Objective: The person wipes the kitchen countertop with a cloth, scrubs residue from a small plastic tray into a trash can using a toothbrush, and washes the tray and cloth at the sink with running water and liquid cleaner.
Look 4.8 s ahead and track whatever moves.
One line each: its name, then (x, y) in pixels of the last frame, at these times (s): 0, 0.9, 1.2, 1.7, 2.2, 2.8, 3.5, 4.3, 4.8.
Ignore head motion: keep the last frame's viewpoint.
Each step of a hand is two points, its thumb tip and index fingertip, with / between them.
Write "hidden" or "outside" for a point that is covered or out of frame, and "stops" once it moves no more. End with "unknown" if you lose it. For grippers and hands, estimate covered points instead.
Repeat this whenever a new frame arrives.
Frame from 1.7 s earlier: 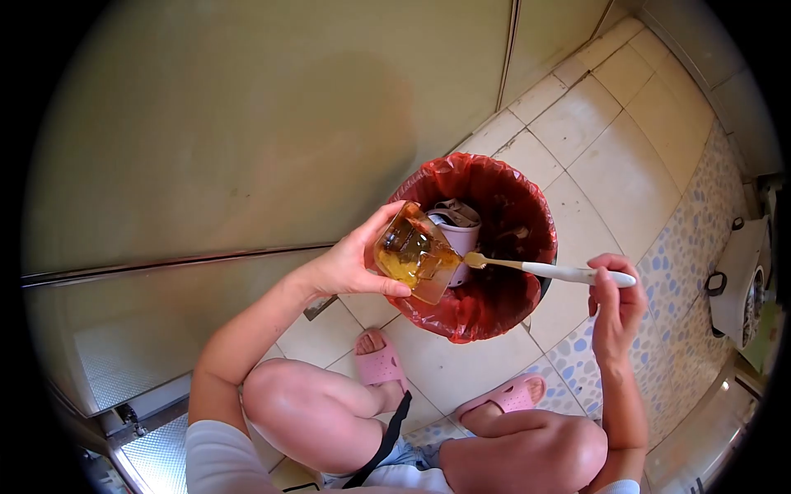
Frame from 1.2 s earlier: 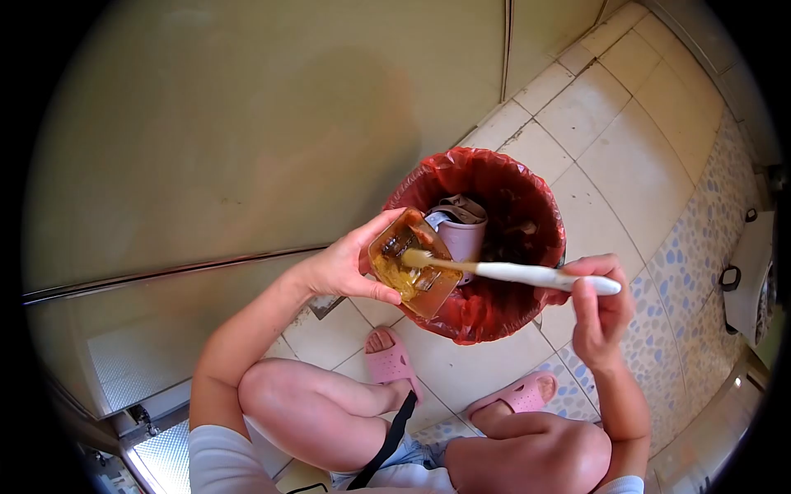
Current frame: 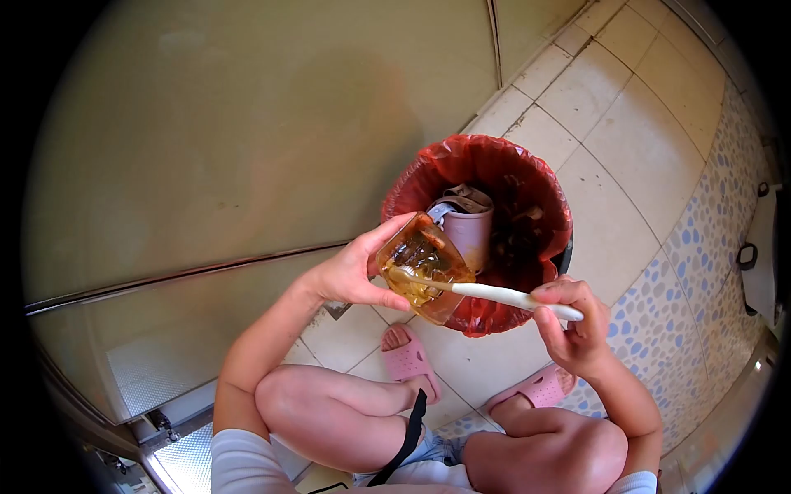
greasy clear plastic tray: (424, 267) (419, 268) (420, 267) (417, 263) (421, 261) (412, 261) (415, 260) (417, 250) (424, 252)
white-handled toothbrush: (487, 293) (488, 298) (504, 282) (489, 300) (493, 283) (494, 277) (487, 298) (500, 264) (515, 256)
left hand: (407, 307)/(421, 212) (401, 313)/(421, 212) (401, 314)/(418, 210) (406, 308)/(422, 209) (414, 306)/(436, 211) (397, 304)/(414, 207) (414, 306)/(429, 212) (425, 294)/(436, 198) (427, 297)/(440, 200)
right hand: (530, 306)/(541, 294) (530, 318)/(543, 312) (544, 303)/(556, 295) (538, 304)/(546, 299) (539, 285)/(544, 280) (536, 294)/(543, 291) (526, 313)/(539, 311) (541, 265)/(547, 266) (557, 257)/(560, 257)

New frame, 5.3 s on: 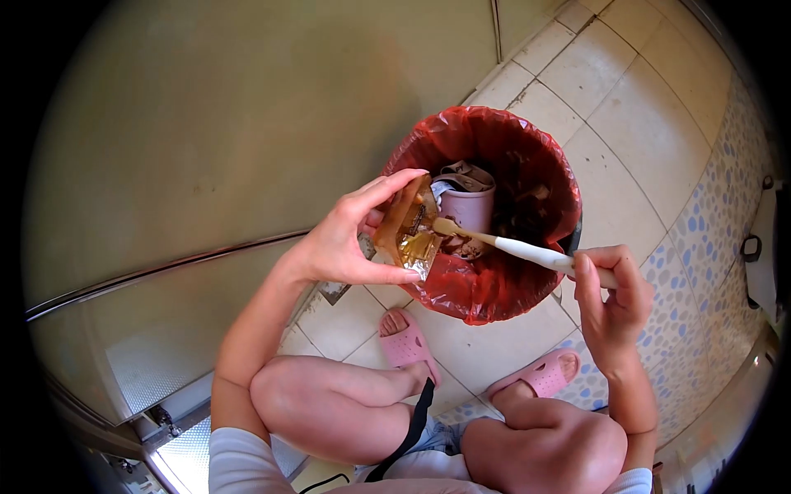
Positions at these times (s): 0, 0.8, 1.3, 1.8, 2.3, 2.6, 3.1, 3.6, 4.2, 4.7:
greasy clear plastic tray: (409, 228) (415, 252) (410, 258) (406, 275) (422, 250) (426, 248) (437, 248) (438, 247) (432, 248) (422, 249)
white-handled toothbrush: (524, 251) (511, 261) (497, 272) (499, 285) (494, 274) (501, 279) (506, 255) (508, 252) (517, 268) (509, 280)
left hand: (413, 280)/(425, 173) (390, 310)/(420, 186) (385, 310)/(415, 191) (377, 321)/(420, 211) (410, 303)/(427, 189) (410, 299)/(429, 186) (417, 306)/(435, 185) (422, 298)/(443, 183) (427, 299)/(445, 190) (419, 304)/(433, 186)
right hand: (575, 258)/(580, 261) (563, 285)/(573, 278) (547, 313)/(555, 300) (556, 311)/(553, 322) (544, 309)/(542, 293) (549, 310)/(559, 294) (556, 287)/(559, 271) (556, 285)/(562, 268) (557, 292)/(561, 278) (550, 303)/(557, 289)

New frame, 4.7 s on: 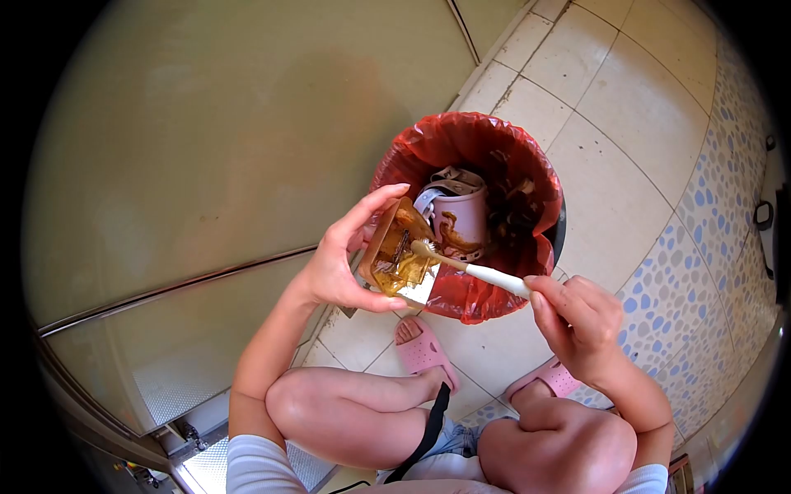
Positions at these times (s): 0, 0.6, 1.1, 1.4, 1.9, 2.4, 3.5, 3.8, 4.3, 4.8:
greasy clear plastic tray: (400, 252) (401, 255) (393, 242) (394, 245) (402, 256) (399, 260) (380, 239) (377, 242) (371, 235) (363, 235)
white-handled toothbrush: (488, 274) (486, 278) (493, 283) (500, 282) (503, 279) (485, 278) (525, 264) (521, 262) (491, 263) (445, 278)
left hand: (403, 303)/(405, 193) (398, 302)/(399, 205) (390, 280)/(390, 193) (390, 282)/(388, 196) (398, 308)/(397, 197) (398, 308)/(387, 207) (373, 272)/(365, 175) (372, 273)/(363, 175) (372, 277)/(354, 179) (369, 280)/(351, 178)
right hand: (534, 295)/(536, 279) (531, 302)/(532, 285) (538, 307)/(538, 292) (549, 305)/(549, 290) (550, 299)/(545, 281) (531, 304)/(526, 280) (558, 289)/(556, 270) (562, 281)/(555, 270) (526, 297)/(522, 263) (517, 239)/(513, 233)

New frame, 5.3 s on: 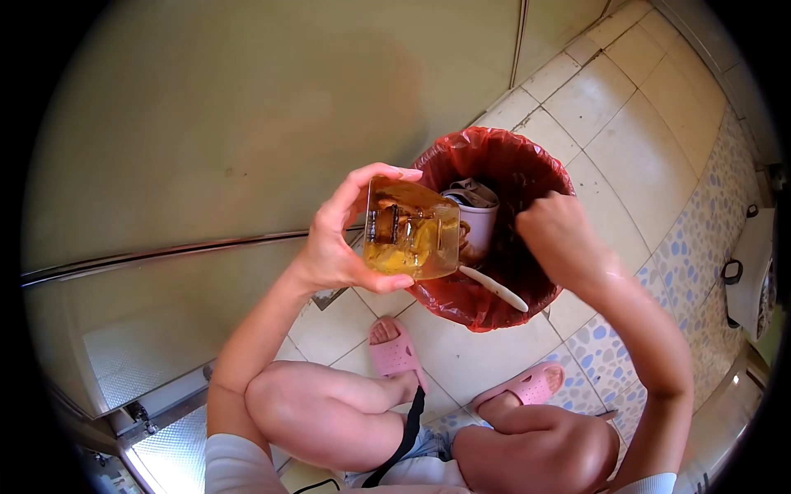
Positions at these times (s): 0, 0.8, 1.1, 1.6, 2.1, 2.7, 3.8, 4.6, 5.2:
greasy clear plastic tray: (410, 228) (423, 227) (424, 224) (432, 245) (446, 265) (455, 267) (468, 252) (462, 252) (456, 267)
blue-handled toothbrush: hidden (527, 252) (519, 276) (592, 239) (537, 256) (537, 221) (549, 250) (552, 260) (542, 241)
left hand: (409, 283)/(402, 171) (421, 278)/(414, 169) (420, 279)/(411, 166) (418, 304)/(421, 180) (431, 319)/(456, 206) (436, 327)/(464, 214) (459, 307)/(456, 226) (441, 337)/(448, 183) (434, 298)/(471, 212)
right hand: (547, 241)/(545, 242) (569, 292)/(562, 278) (550, 325)/(543, 310) (548, 270)/(544, 260) (485, 283)/(477, 277) (491, 252)/(486, 258) (508, 249)/(494, 259) (531, 256)/(509, 257) (519, 237)/(495, 235)

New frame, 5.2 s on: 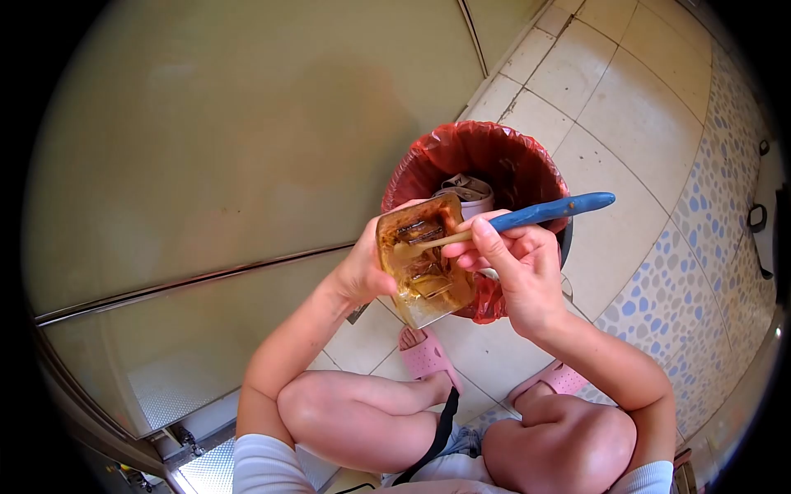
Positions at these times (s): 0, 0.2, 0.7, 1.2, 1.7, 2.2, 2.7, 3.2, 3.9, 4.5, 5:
greasy clear plastic tray: (425, 261) (419, 254) (421, 245) (431, 253) (423, 251) (423, 253) (427, 264) (434, 264) (438, 259) (418, 248) (423, 246)
blue-handled toothbrush: (507, 221) (506, 219) (513, 217) (509, 247) (533, 246) (513, 270) (546, 236) (529, 215) (549, 220) (525, 255) (526, 263)
left hand: (392, 290)/(443, 207) (358, 263)/(439, 209) (406, 290)/(435, 178) (420, 330)/(444, 184) (400, 305)/(435, 179) (390, 319)/(439, 182) (405, 335)/(451, 196) (436, 341)/(453, 203) (441, 344)/(456, 199) (339, 270)/(439, 191) (346, 265)/(445, 190)
right hand: (479, 221)/(459, 224) (475, 221)/(456, 225) (472, 228)/(459, 233) (459, 263)/(451, 265) (491, 248)/(481, 247) (469, 273)/(456, 264) (517, 234)/(495, 239) (499, 221)/(481, 221) (523, 218)/(504, 221) (491, 255)/(471, 249) (485, 263)/(479, 250)

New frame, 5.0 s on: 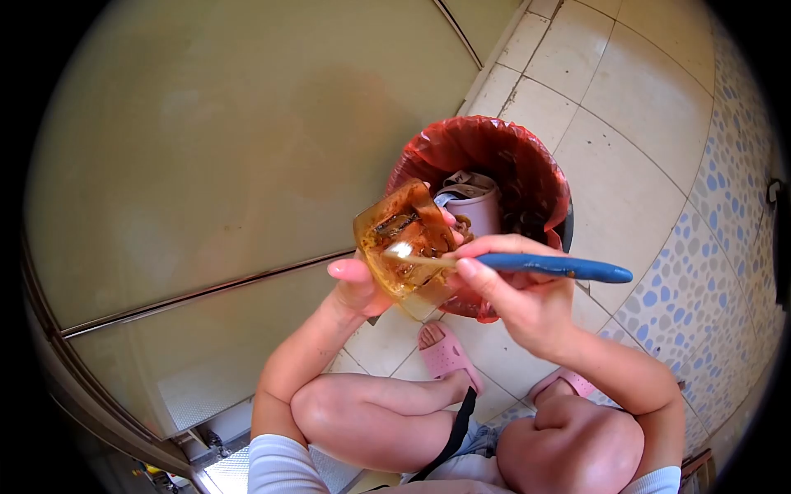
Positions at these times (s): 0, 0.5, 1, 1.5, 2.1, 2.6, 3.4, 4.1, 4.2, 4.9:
greasy clear plastic tray: (404, 249) (405, 249) (416, 249) (400, 240) (400, 224) (403, 230) (379, 233) (416, 239) (405, 235) (374, 221)
blue-handled toothbrush: (508, 262) (522, 237) (525, 240) (525, 260) (520, 242) (528, 257) (526, 260) (540, 237) (541, 240) (498, 326)
left hand: (323, 273)/(430, 191) (348, 310)/(416, 182) (386, 339)/(418, 179) (332, 297)/(407, 174) (373, 281)/(398, 161) (341, 295)/(405, 161) (306, 299)/(384, 166) (416, 344)/(383, 172) (403, 337)/(370, 166) (353, 316)/(342, 159)
right hand: (464, 265)/(458, 251) (480, 240)/(477, 239) (483, 238)/(482, 238) (493, 261)/(493, 243) (485, 237)/(484, 235) (495, 251)/(491, 239) (489, 249)/(489, 248) (534, 218)/(513, 233) (543, 219)/(521, 235) (470, 311)/(462, 290)

